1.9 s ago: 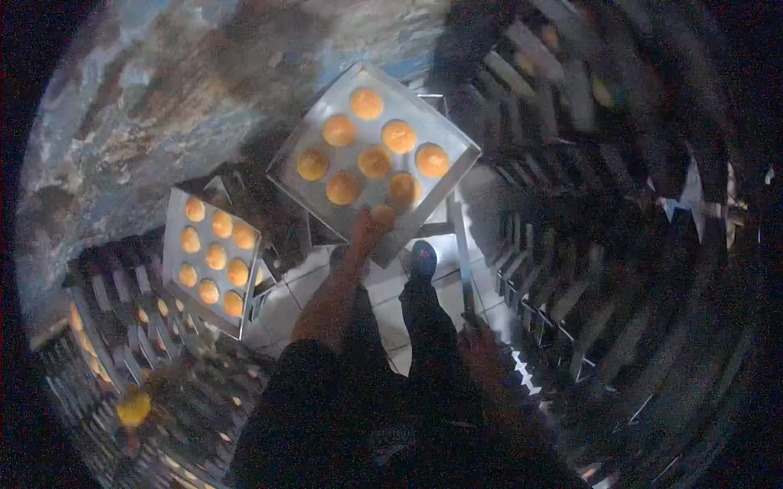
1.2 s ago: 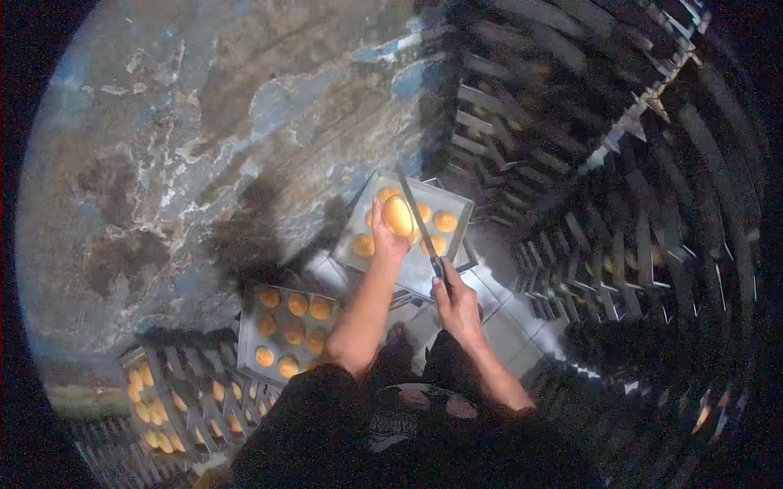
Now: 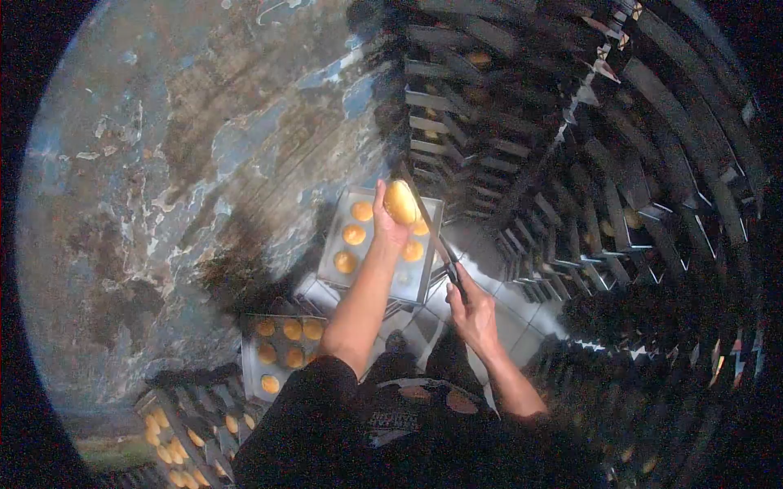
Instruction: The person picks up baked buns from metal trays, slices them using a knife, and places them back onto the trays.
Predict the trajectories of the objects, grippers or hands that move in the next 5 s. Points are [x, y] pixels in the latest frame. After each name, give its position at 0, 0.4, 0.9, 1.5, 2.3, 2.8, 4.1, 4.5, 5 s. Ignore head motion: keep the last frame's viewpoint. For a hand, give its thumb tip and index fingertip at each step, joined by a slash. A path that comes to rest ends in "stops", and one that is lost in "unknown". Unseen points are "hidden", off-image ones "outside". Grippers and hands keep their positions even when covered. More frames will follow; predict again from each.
long knife with black handle: [434, 236] [442, 242] [445, 241] [439, 236] [432, 258] [430, 264] [444, 323] [450, 316] [419, 263]
round golden bun: [400, 202] [414, 212] [415, 218] [417, 228] [405, 233] [403, 237] [409, 279] stops
round golden bun: [370, 267] [370, 267] [370, 267] [370, 267] [370, 267] [370, 267] [370, 267] [373, 266] [377, 248]
left hand: [378, 180]/[397, 185] [392, 183]/[409, 190] [398, 190]/[412, 196] [409, 201]/[417, 204] [394, 208]/[401, 209] [386, 212]/[397, 215] [392, 260]/[395, 267] [374, 261]/[362, 260] [371, 242]/[373, 239]
right hand: [453, 288]/[460, 264] [455, 284]/[461, 258] [462, 278]/[465, 256] [459, 275]/[461, 255] [452, 289]/[454, 273] [452, 298]/[454, 284] [460, 348]/[459, 341] [460, 340]/[461, 336] [431, 297]/[432, 287]

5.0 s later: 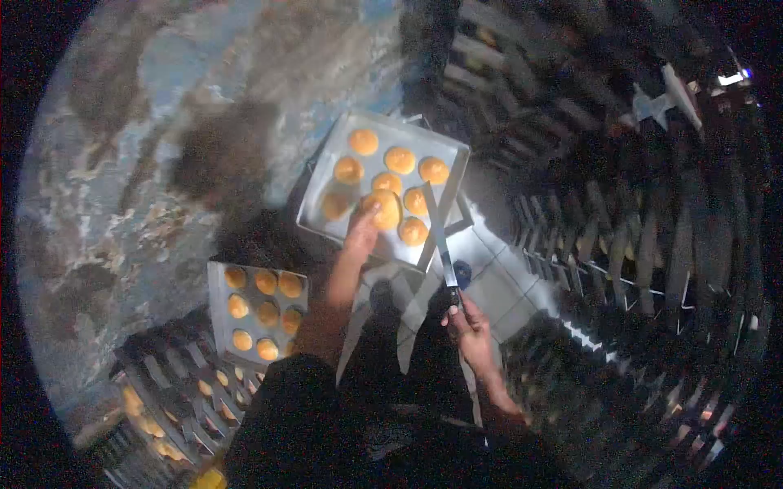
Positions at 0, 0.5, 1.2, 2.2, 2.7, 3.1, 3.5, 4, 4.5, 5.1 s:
long knife with black handle: [443, 253] [437, 269] [464, 299] [500, 323] [478, 318] [474, 317] [458, 307] [442, 283] [419, 242] [391, 241]
round golden bun: [382, 209] [381, 176] [409, 176] [457, 235] [434, 224] [433, 226] [423, 224] [419, 236] [413, 237] [385, 228]
left hand: [375, 202]/[378, 195] [332, 142]/[375, 143] [361, 131]/[409, 136] [441, 180]/[471, 198] [401, 168]/[438, 186] [398, 172]/[443, 194] [397, 179]/[433, 202] [388, 197]/[420, 218] [384, 220]/[412, 217] [368, 224]/[381, 214]
right hand: [453, 309]/[454, 289] [453, 354]/[468, 313] [471, 379]/[491, 340] [492, 380]/[518, 343] [478, 395]/[506, 358] [476, 381]/[500, 349] [468, 370]/[486, 339] [454, 341]/[468, 314] [443, 302]/[449, 278] [412, 279]/[413, 263]

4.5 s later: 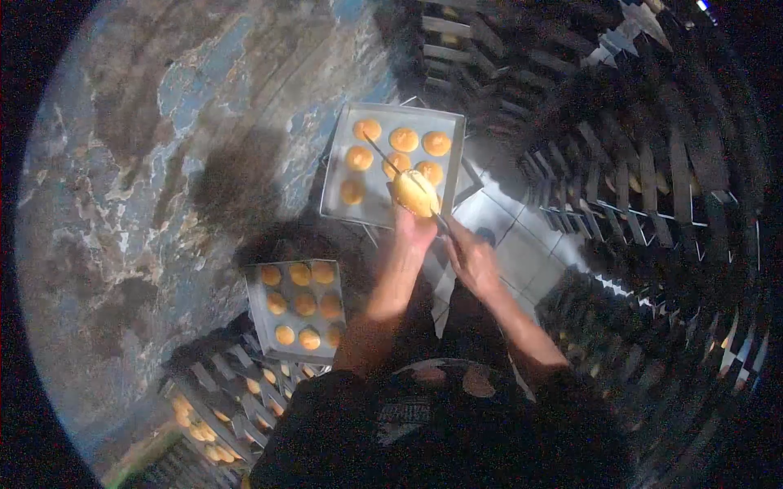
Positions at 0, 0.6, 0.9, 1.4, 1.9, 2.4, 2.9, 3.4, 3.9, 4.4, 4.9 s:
long knife with black handle: [420, 194] [402, 206] [438, 252] [452, 252] [403, 186] [395, 209] [411, 209] [413, 181] [418, 193] [426, 222] [427, 232]
round golden bun: [416, 193] [396, 198] [394, 207] stops
round golden bun: [351, 192] [351, 192] [351, 192] [352, 186] [348, 159] [352, 140] [363, 143] [390, 157] [391, 167] [388, 165] [383, 168]
left hand: [388, 183]/[411, 176] [379, 195]/[390, 184] [385, 208]/[374, 199] [359, 181]/[353, 187] [314, 158]/[337, 144] [310, 128]/[339, 121] [321, 123]/[353, 120] [358, 126]/[385, 127] [370, 135]/[380, 135] [367, 137]/[379, 133] [359, 138]/[374, 137]
right hand: [452, 245]/[452, 221] [426, 236]/[426, 222] [461, 284]/[459, 276] [468, 285]/[469, 276] [430, 253]/[430, 231] [434, 284]/[441, 248] [443, 282]/[451, 247] [445, 255]/[449, 221] [446, 259]/[448, 225] [457, 282]/[459, 248] [459, 292]/[459, 262]

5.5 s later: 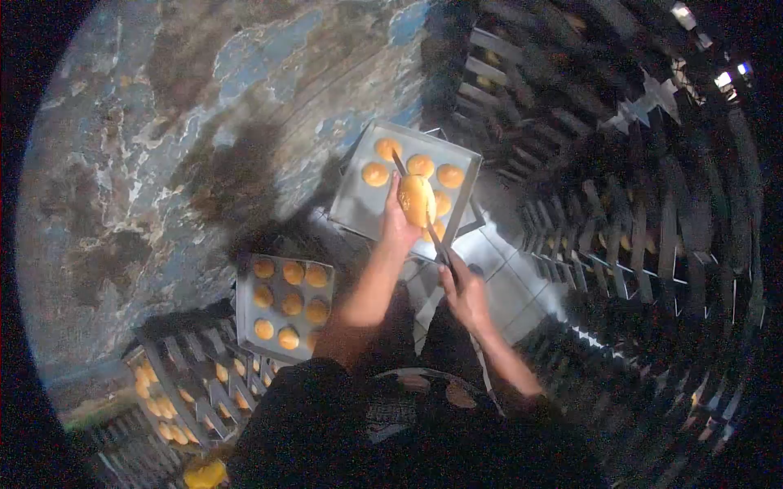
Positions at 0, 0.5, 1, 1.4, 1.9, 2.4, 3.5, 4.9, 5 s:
long knife with black handle: [432, 231] [393, 220] [439, 270] [435, 237] [437, 173] [446, 197] [475, 205] [404, 205] [408, 234]
round golden bun: [417, 200] [391, 212] [364, 208] stops
round golden bun: [376, 174] [376, 174] [376, 174] [380, 172] [381, 143] [405, 121] [448, 164] [392, 185] [373, 182]
left hand: [396, 173]/[417, 174] [362, 197]/[387, 192] [358, 183]/[352, 180] [389, 174]/[374, 170] [350, 135]/[376, 128] [361, 100]/[403, 97] [428, 137]/[442, 138] [376, 169]/[387, 168] [361, 169]/[370, 169]
right hand: [444, 270]/[448, 249] [406, 244]/[407, 228] [452, 299]/[453, 294] [444, 272]/[442, 271] [452, 240]/[460, 218] [461, 278]/[473, 242] [480, 255]/[494, 220] [415, 230]/[417, 215] [426, 267]/[427, 253]

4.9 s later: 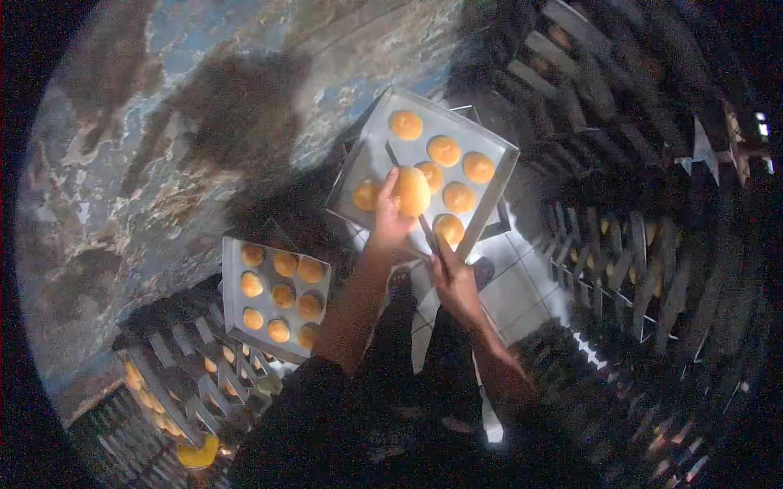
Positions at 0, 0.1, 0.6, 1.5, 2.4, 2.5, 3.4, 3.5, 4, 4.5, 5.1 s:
long knife with black handle: [425, 225] [423, 248] [456, 282] [510, 231] [547, 332] [575, 328] [563, 307] [541, 332] [510, 280] [454, 233] [449, 262]
round golden bun: [411, 192] [385, 173] [380, 163] stops
round golden bun: [405, 125] [405, 125] [405, 125] [431, 130] [485, 165] [512, 188] [503, 201] [483, 194] [476, 200] [433, 194] [394, 137]
left hand: [391, 169]/[406, 168] [370, 157]/[382, 156] [400, 125]/[388, 122] [391, 101]/[441, 98] [449, 111]/[521, 123] [495, 133]/[549, 150] [502, 158]/[524, 158] [490, 153]/[508, 149] [484, 168]/[496, 167] [412, 163]/[433, 165] [371, 120]/[382, 124]
right hand: [436, 262]/[441, 241] [442, 296]/[444, 277] [462, 323]/[468, 310] [513, 343]/[526, 304] [525, 408]/[555, 379] [540, 407]/[577, 372] [545, 378]/[572, 338] [531, 398]/[558, 362] [513, 344]/[529, 309] [467, 275]/[472, 252] [461, 303]/[465, 286]

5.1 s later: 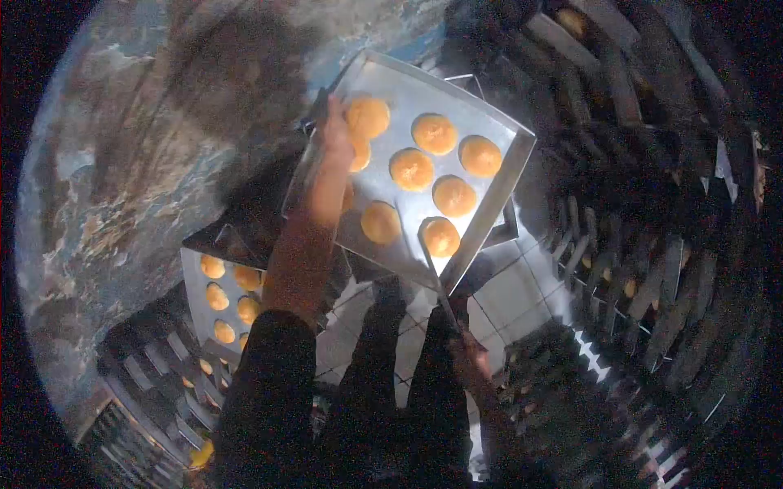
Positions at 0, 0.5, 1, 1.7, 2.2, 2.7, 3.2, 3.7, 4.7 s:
long knife with black handle: [439, 290] [466, 286] [529, 332] hidden hidden outside outside outside [580, 438]
round golden bun: [411, 169] [422, 174] [401, 171] [594, 377] [605, 391] [618, 407] [603, 437] [580, 394] [532, 278]
left hand: [330, 97]/[349, 101] [434, 184]/[418, 159] [320, 141]/[395, 131] unknown
right hand: [452, 344]/[459, 322] [471, 341]/[477, 324] [509, 445]/[529, 400] unknown

